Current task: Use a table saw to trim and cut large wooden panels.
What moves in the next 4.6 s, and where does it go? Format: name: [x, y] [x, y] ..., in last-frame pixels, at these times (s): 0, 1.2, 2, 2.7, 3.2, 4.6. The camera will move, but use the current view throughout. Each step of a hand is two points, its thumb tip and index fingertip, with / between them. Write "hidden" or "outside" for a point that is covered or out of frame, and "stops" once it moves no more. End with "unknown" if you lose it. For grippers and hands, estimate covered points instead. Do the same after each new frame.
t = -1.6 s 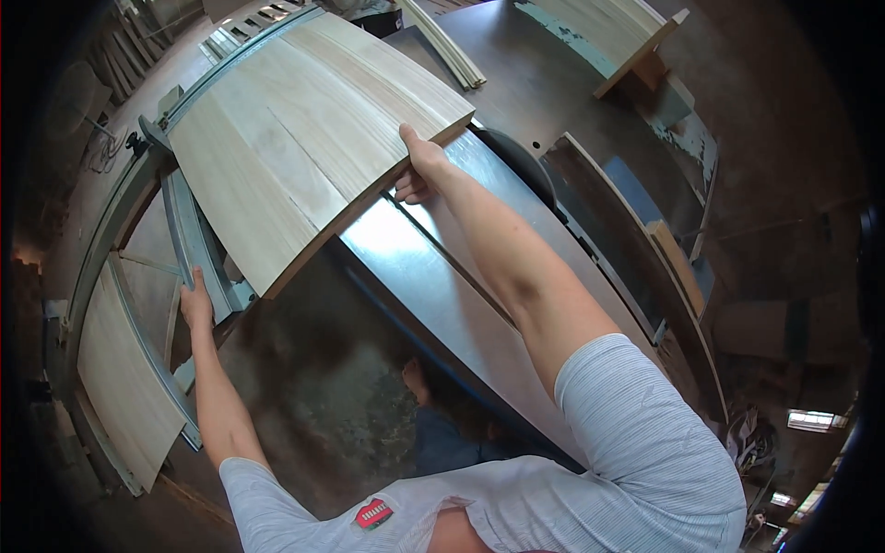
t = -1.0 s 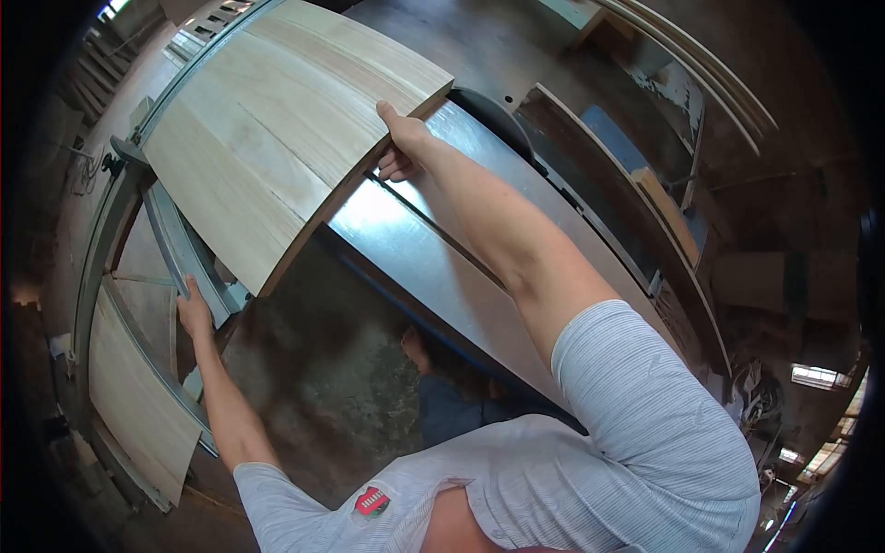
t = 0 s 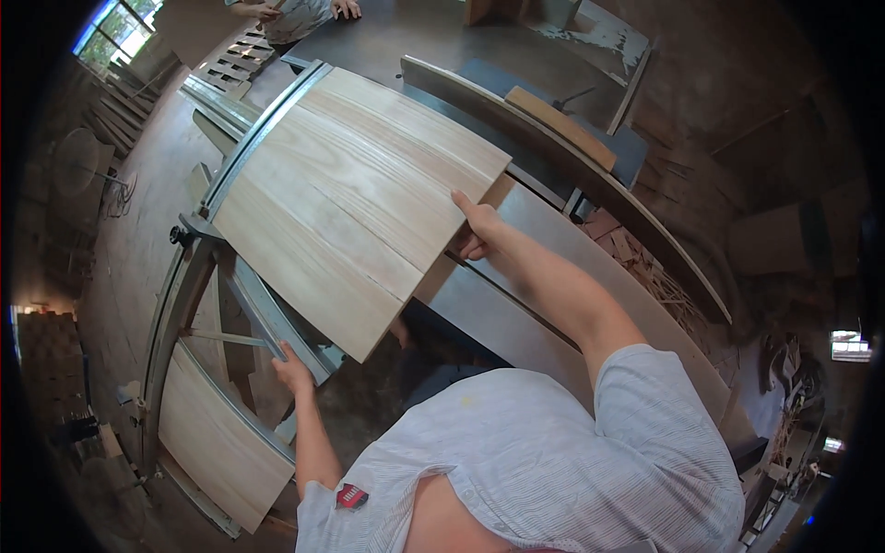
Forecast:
large light wooden panel: [357, 200] [490, 302] [509, 266] [502, 258] [485, 241] [341, 141]
metal sliding saw carriage with crosscut fence: [270, 311] [393, 388] [393, 388] [393, 388] [355, 349] [242, 267]
left hand: [282, 340]/[283, 356] [354, 387]/[349, 387] [444, 346]/[435, 338] [440, 328]/[432, 326] [507, 235]/[479, 200] [302, 249]/[303, 265]
right hand: [455, 192]/[465, 232] [618, 193]/[625, 183] [618, 280]/[617, 281] [598, 293]/[591, 327] [582, 274]/[577, 311] [402, 138]/[411, 178]

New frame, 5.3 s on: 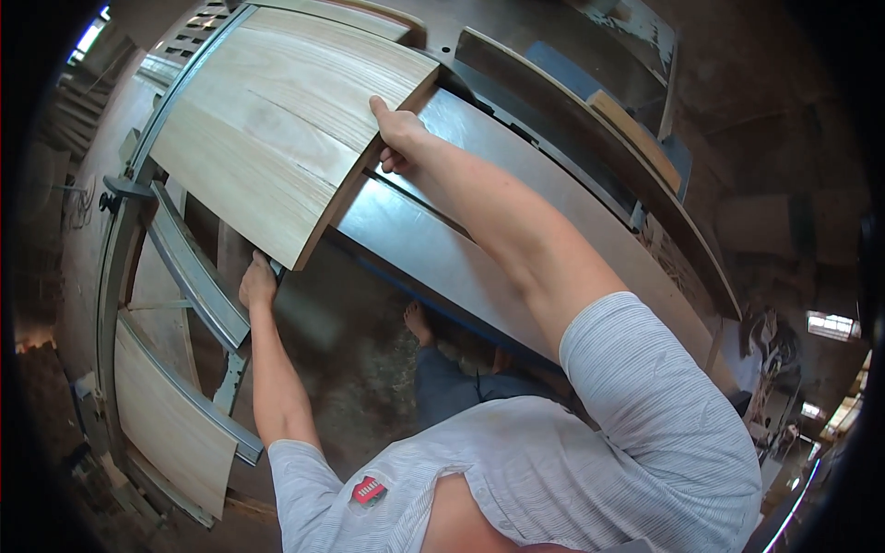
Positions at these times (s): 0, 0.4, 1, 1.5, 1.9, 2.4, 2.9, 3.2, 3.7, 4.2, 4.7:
large light wooden panel: [288, 124] [347, 118] [655, 270] [640, 332] [659, 364] [670, 339] [659, 300] [657, 280] [572, 171] [553, 180] [324, 101]
metal sliding saw carriage with crosscut fence: [191, 270] [224, 273] [375, 370] [439, 422] [439, 422] [439, 422] [439, 422] [408, 403] [307, 339] [297, 356] [207, 285]
left hand: [259, 249]/[263, 264] [308, 264]/[306, 271] [545, 378]/[525, 375] [579, 422]/[567, 410] [607, 435]/[601, 428] [628, 403]/[622, 402] [616, 355]/[575, 372] [614, 330]/[578, 343] [484, 216]/[465, 229] [458, 326]/[445, 339] [278, 257]/[281, 273]
right hand: [377, 101]/[385, 143] [431, 136]/[445, 155] [672, 292]/[662, 285] [685, 356]/[677, 351] [699, 374]/[692, 366] [709, 346]/[701, 341] [713, 332]/[695, 352] [710, 314]/[693, 335] [652, 225]/[645, 267] [623, 212]/[615, 249] [409, 102]/[420, 144]

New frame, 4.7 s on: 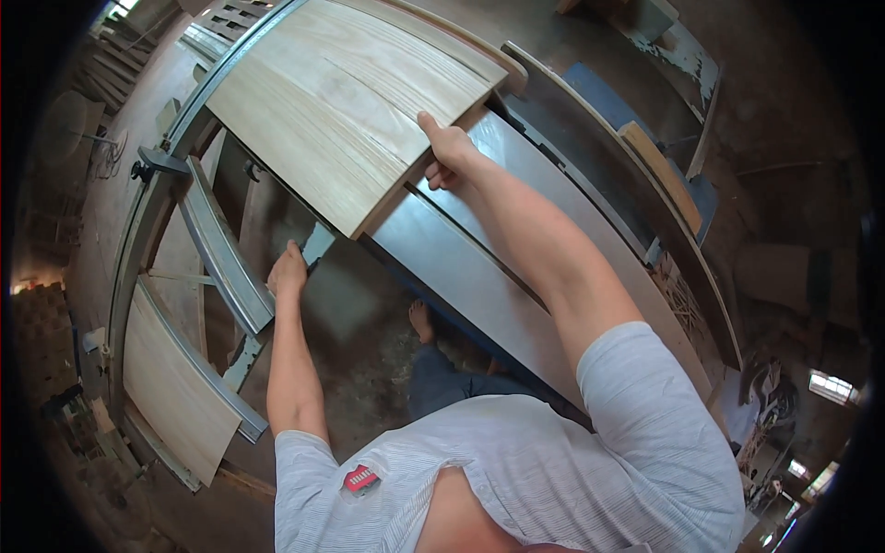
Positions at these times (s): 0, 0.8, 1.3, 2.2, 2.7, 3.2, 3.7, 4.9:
large light wooden panel: [346, 104] [378, 140] [543, 268] [661, 375] [679, 342] [650, 283] [634, 223] [413, 16]
metal sliding saw carriage with crosscut fence: [221, 252] [236, 264] [298, 333] [381, 382] [381, 382] [381, 382] [600, 388] [237, 177]
left hand: [290, 239]/[292, 253] [324, 280]/[322, 289] [451, 401]/[439, 397] [610, 428]/[597, 416] [633, 395]/[618, 382] [604, 326]/[580, 329] [566, 252]/[540, 263] [315, 184]/[315, 198]
right hand: [424, 114]/[431, 153] [448, 179]/[462, 193] [609, 334]/[606, 330] [691, 406]/[686, 398] [707, 379]/[699, 372] [695, 338]/[677, 358] [683, 287]/[669, 321] [475, 53]/[476, 96]

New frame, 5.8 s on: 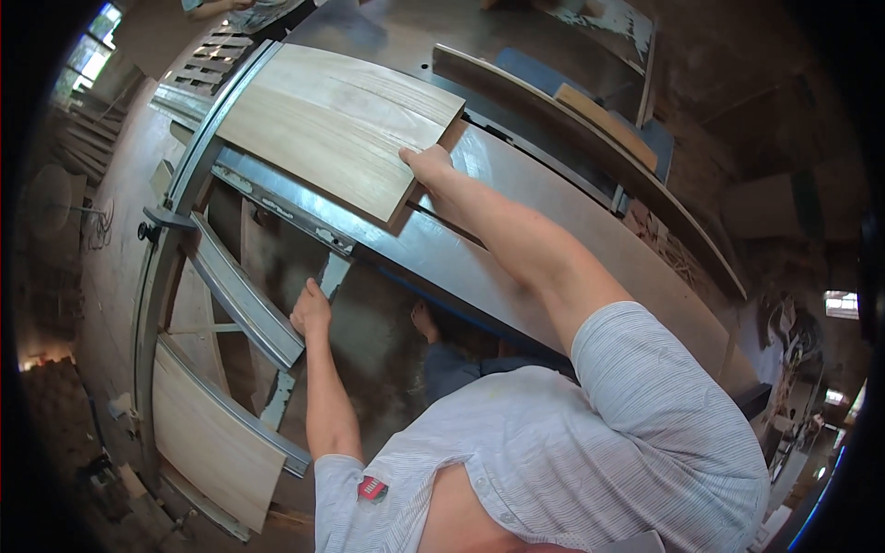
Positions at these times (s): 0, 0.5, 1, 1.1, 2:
large light wooden panel: [339, 127] [485, 178] [598, 249] [610, 254] [640, 233]
metal sliding saw carriage with crosscut fence: [242, 293] [365, 378] [519, 430] stops
left hand: [309, 283]/[310, 295] [446, 350]/[439, 357] [554, 295]/[518, 285] [572, 303]/[538, 292] [607, 269]/[581, 260]
right hand: [396, 152]/[416, 162] [570, 233]/[568, 234] [663, 299]/[657, 294] [671, 303]/[666, 298] [692, 278]/[685, 280]

